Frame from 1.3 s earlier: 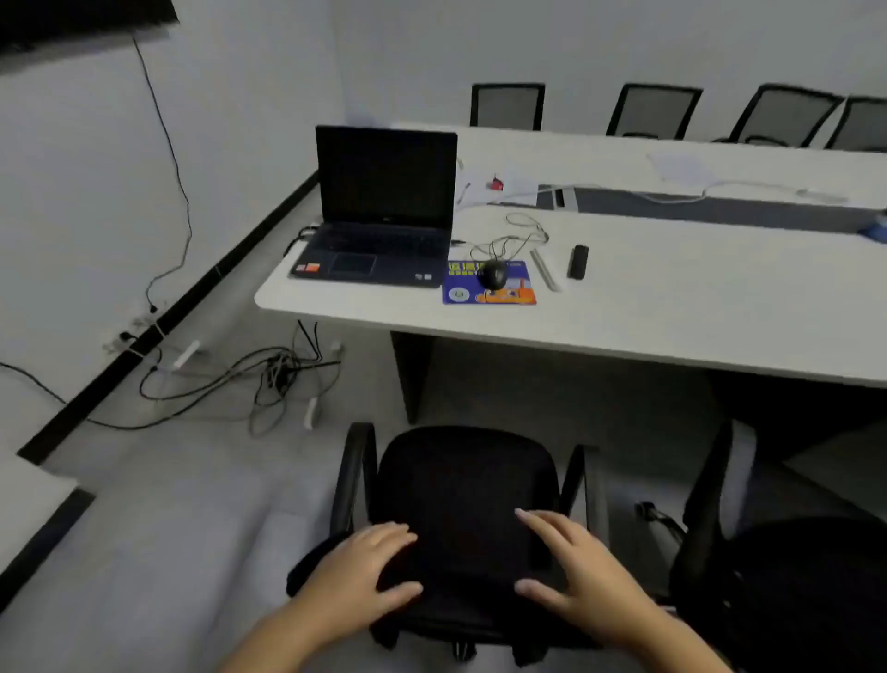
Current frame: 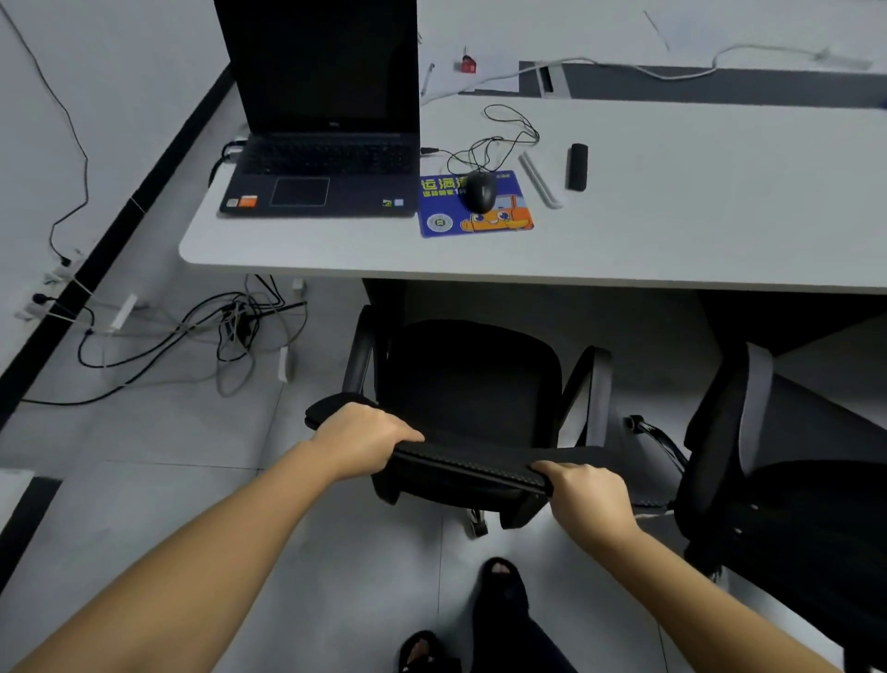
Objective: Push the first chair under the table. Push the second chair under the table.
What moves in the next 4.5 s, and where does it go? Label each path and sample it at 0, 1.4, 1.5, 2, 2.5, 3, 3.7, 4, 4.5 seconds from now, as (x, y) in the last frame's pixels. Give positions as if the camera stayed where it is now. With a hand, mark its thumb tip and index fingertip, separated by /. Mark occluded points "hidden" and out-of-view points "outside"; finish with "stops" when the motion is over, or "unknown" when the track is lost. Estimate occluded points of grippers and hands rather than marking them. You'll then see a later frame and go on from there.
black mesh office chair: (468, 430) (507, 346) (507, 347) (504, 342) stops
black mesh office chair: (790, 500) (790, 500) (790, 500) (790, 500) (790, 500) (790, 500) (790, 500) (790, 500) (760, 509)
left hand: (390, 441)/(429, 439) (457, 289)/(487, 283) (456, 289)/(485, 282) (470, 292)/(485, 265) (430, 445)/(435, 392) (635, 610)/(710, 585) outside outside outside
right hand: (555, 478)/(527, 450) (582, 293)/(564, 288) (581, 294)/(564, 289) (583, 303)/(584, 263) (670, 550)/(702, 493) outside outside outside outside

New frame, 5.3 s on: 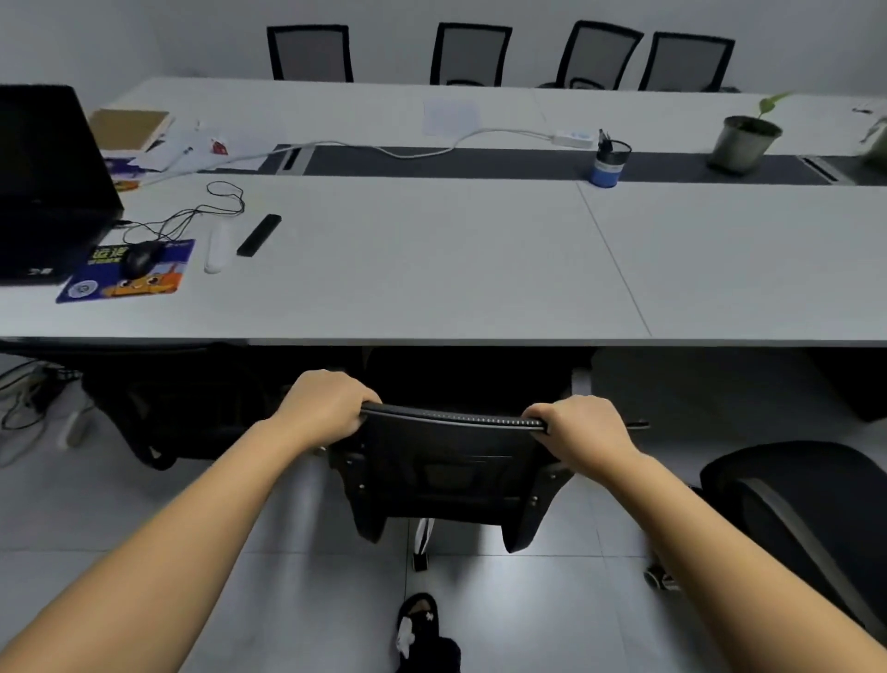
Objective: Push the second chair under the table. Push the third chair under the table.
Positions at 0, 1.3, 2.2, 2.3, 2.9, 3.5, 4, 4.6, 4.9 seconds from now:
black mesh office chair: (455, 458) (516, 397) stops
black mesh office chair: (811, 520) (811, 520) (811, 520) (811, 520) (811, 520) (811, 520) (837, 566) (774, 525) (736, 484)
left hand: (362, 405)/(386, 410) (418, 325)/(428, 287) (710, 663)/(778, 632) outside outside outside outside outside outside
right hand: (527, 420)/(519, 412) (546, 343)/(554, 297) outside outside outside outside outside outside outside

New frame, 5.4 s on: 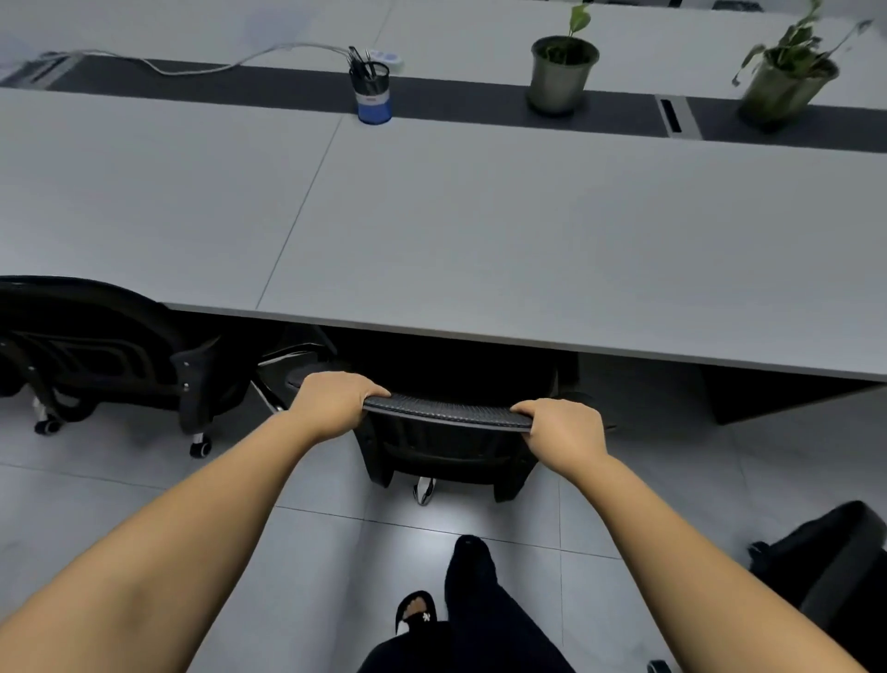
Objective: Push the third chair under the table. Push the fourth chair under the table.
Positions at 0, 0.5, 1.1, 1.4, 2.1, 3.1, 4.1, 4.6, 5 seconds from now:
black mesh office chair: (446, 430) (437, 404) (463, 401) stops
black mesh office chair: (832, 576) (832, 576) (832, 576) (832, 576) (832, 576) (832, 576) outside (779, 575) (746, 515)
left hand: (363, 396)/(398, 391) (361, 342)/(380, 351) (387, 358)/(407, 319) (413, 407)/(438, 359) outside outside outside outside (866, 578)/(863, 565)
right hand: (533, 420)/(508, 398) (509, 369)/(489, 352) (500, 378)/(523, 326) (571, 535)/(628, 495) outside unknown

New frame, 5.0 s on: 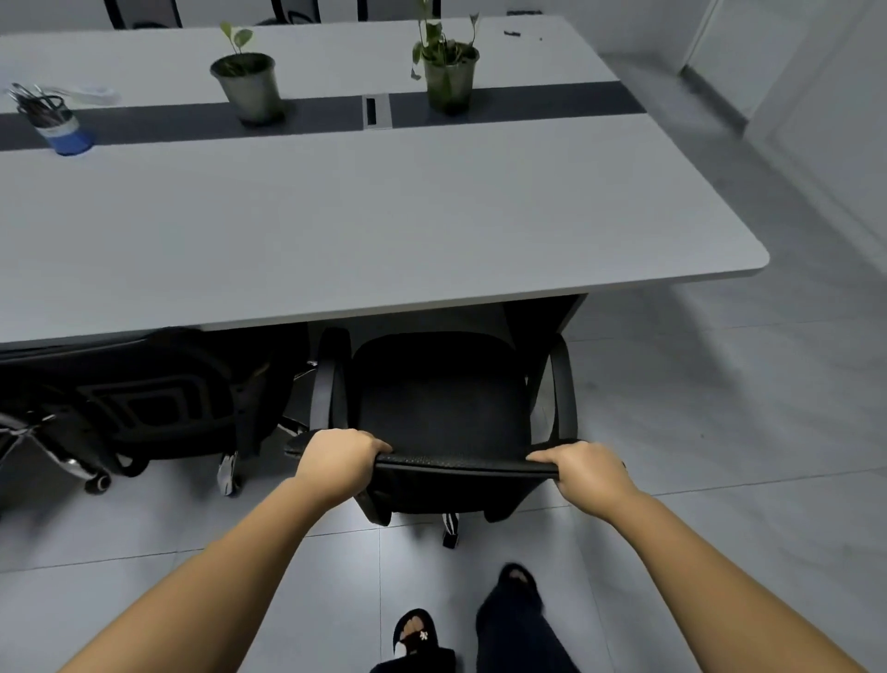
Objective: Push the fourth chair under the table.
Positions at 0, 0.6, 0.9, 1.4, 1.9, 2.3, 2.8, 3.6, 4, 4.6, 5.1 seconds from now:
black mesh office chair: (443, 444) (453, 394) (454, 379) (448, 372) (436, 362) (436, 362) (436, 362) (436, 362) hidden hidden hidden
left hand: (372, 460)/(389, 451) (394, 361)/(412, 352) (388, 331)/(404, 331) (391, 325)/(404, 319) (431, 305)/(436, 260) (536, 345)/(555, 302) (826, 392)/(869, 352) outside outside outside outside
right hand: (563, 465)/(522, 453) (553, 340)/(519, 338) (544, 313)/(512, 311) (537, 308)/(511, 300) (599, 327)/(609, 295) (696, 420)/(727, 383) outside outside outside outside (879, 17)/outside

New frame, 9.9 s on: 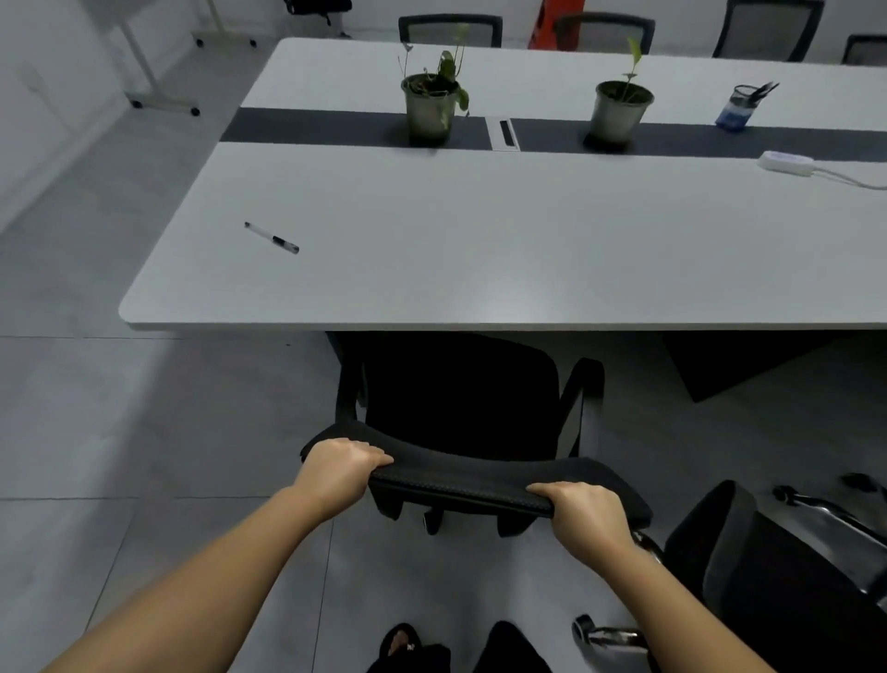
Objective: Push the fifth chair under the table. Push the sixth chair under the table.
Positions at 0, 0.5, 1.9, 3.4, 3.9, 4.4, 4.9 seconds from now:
black mesh office chair: (464, 444) (474, 406) (484, 389) stops
black mesh office chair: (783, 583) (783, 583) (783, 583) (783, 583) outside outside (804, 537)
left hand: (345, 513)/(387, 486) (397, 444)/(428, 415) (434, 415)/(446, 358) outside outside outside (871, 538)/(868, 538)
right hand: (554, 497)/(523, 472) (567, 390)/(539, 378) (586, 441)/(593, 385) outside outside outside outside

